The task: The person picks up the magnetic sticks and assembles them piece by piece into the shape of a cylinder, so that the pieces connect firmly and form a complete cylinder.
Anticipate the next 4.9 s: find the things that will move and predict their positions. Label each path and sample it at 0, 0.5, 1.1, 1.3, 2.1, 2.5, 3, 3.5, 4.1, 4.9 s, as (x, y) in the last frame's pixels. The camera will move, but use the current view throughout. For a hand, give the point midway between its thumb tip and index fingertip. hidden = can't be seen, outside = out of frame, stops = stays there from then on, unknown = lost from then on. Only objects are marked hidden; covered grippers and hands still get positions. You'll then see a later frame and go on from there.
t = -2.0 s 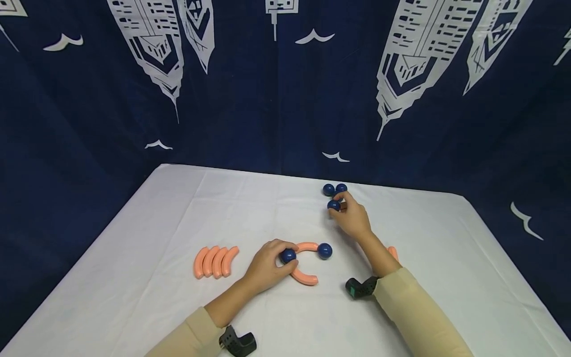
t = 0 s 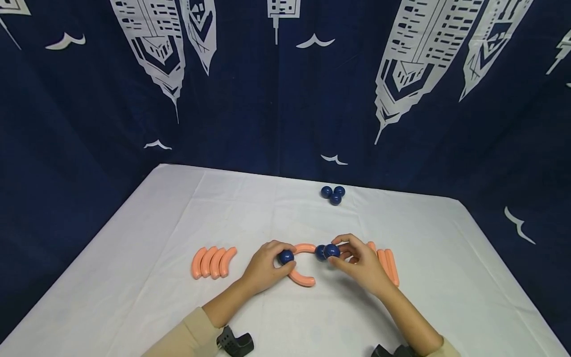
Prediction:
blue magnetic ball: (332, 252) (325, 276) (322, 285) (322, 284) (321, 285) (321, 285) (321, 288) (321, 283) stops
right hand: (336, 252) (329, 277) (325, 287) (324, 285) (323, 287) (321, 286) (321, 288) (321, 283) (322, 279) (320, 243)

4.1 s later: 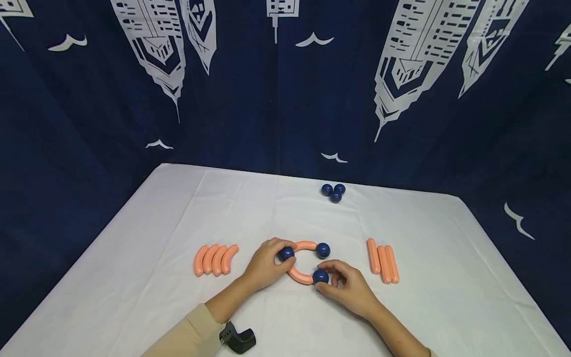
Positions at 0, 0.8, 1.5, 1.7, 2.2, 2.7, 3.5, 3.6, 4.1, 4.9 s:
blue magnetic ball: (320, 278) (320, 277) (316, 284) (311, 286) (295, 285) (290, 282) (292, 281) (292, 275) (296, 258) (297, 249)
blue magnetic ball: (286, 254) (287, 254) (297, 249) (299, 248) (306, 249) (311, 253) (316, 252) (319, 252) (331, 254) (333, 263)
blue magnetic ball: (323, 250) (320, 252) (332, 265) (334, 270) (325, 285) (322, 291) (322, 292) (320, 291) (313, 285) (302, 283)
curved orange magnetic stick: (305, 245) (304, 245) (314, 248) (317, 252) (321, 260) (324, 269) (329, 272) (330, 272) (331, 277) (321, 285)
curved orange magnetic stick: (300, 278) (301, 277) (299, 275) (297, 274) (291, 270) (297, 258) (301, 258) (304, 255) (312, 250) (316, 250)
left hand: (302, 253) (294, 259) (300, 258) (302, 258) (304, 254) (310, 255) (313, 268) (313, 268) (314, 273) (311, 266)
right hand: (323, 276) (321, 240) (319, 246) (324, 250) (327, 261) (330, 261) (317, 252) (319, 252) (332, 252) (334, 262)

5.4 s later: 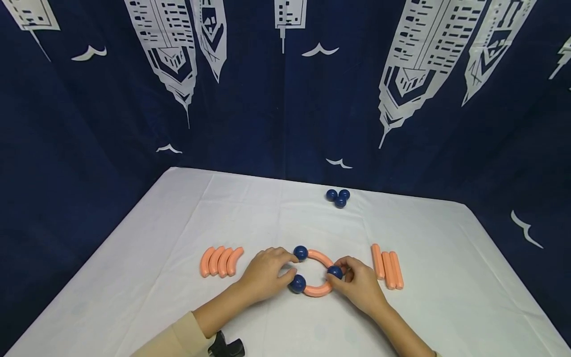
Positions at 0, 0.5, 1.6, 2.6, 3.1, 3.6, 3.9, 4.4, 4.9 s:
curved orange magnetic stick: (233, 260) hidden (237, 261) (262, 279) (278, 268) (283, 265) stops
left hand: (302, 266) (257, 253) (240, 267) (275, 273) (291, 262) (295, 261) (297, 260) stops

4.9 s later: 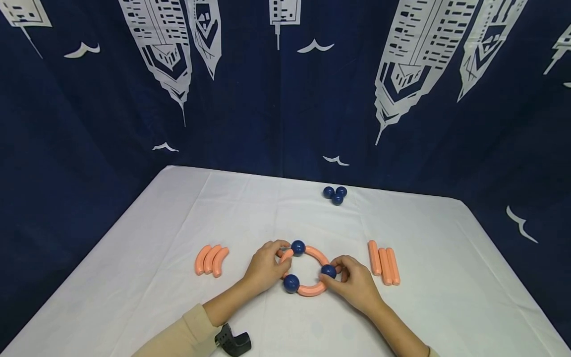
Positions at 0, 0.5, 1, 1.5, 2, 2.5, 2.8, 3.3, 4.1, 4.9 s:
blue magnetic ball: (328, 272) (328, 271) (329, 266) (330, 262) stops
blue magnetic ball: (291, 283) (291, 285) (297, 285) (302, 285) stops
curved orange magnetic stick: (312, 291) (312, 292) (318, 287) (323, 283) stops
right hand: (331, 273) (331, 274) (333, 268) (336, 262) (336, 260) (350, 260) (376, 257) (401, 253) (403, 260) (404, 253)

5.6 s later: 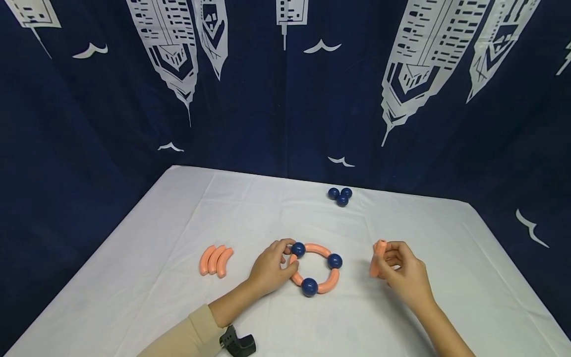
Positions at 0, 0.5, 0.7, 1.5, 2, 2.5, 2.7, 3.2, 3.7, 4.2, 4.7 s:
blue magnetic ball: (298, 249) (298, 249) (298, 249) (298, 249) (298, 249) (298, 249) (299, 249) (299, 249) (306, 244) stops
blue magnetic ball: (309, 287) (309, 287) (309, 287) (309, 287) (309, 287) (309, 287) (309, 287) (307, 287) (310, 281) (311, 280) (306, 274)
curved orange magnetic stick: (318, 249) (318, 249) (318, 249) (318, 249) (318, 249) (318, 249) (318, 249) (319, 248) (326, 246) stops
curved orange magnetic stick: (294, 270) (294, 271) (294, 271) (294, 271) (293, 271) (293, 270) (293, 270) (293, 270) (299, 264) (302, 258) (300, 252)
straight orange magnetic stick: (377, 260) (360, 259) (355, 259) (326, 270) (319, 271) (316, 271) (316, 272) (317, 270) (321, 265) (321, 262) (315, 261)
right hand: (385, 252) (367, 253) (361, 254) (333, 265) (324, 268) (320, 270) (318, 277) (315, 283) (319, 276) stops

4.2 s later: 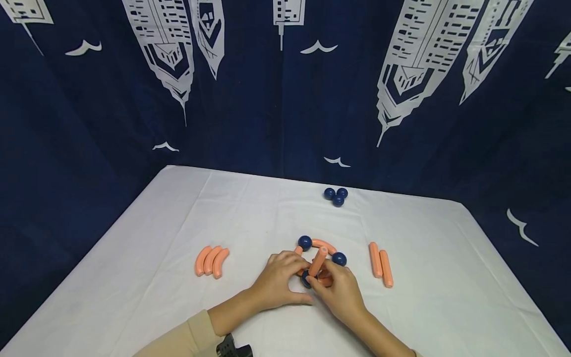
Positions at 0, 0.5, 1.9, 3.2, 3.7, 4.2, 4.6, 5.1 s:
blue magnetic ball: (339, 260) (338, 263) (332, 268) (321, 272) stops
blue magnetic ball: (307, 280) (302, 274) (293, 263) (285, 257) stops
curved orange magnetic stick: (327, 282) (321, 283) (313, 278) (301, 276) stops
curved orange magnetic stick: (298, 258) (297, 252) (296, 244) (299, 239) stops
straight orange magnetic stick: (318, 262) (312, 260) (299, 250) (288, 244) stops
left hand: (319, 284) (315, 278) (304, 261) (295, 252) stops
right hand: (315, 274) (313, 274) (336, 264) (392, 260) (394, 262) (401, 266) (401, 263) (390, 259)

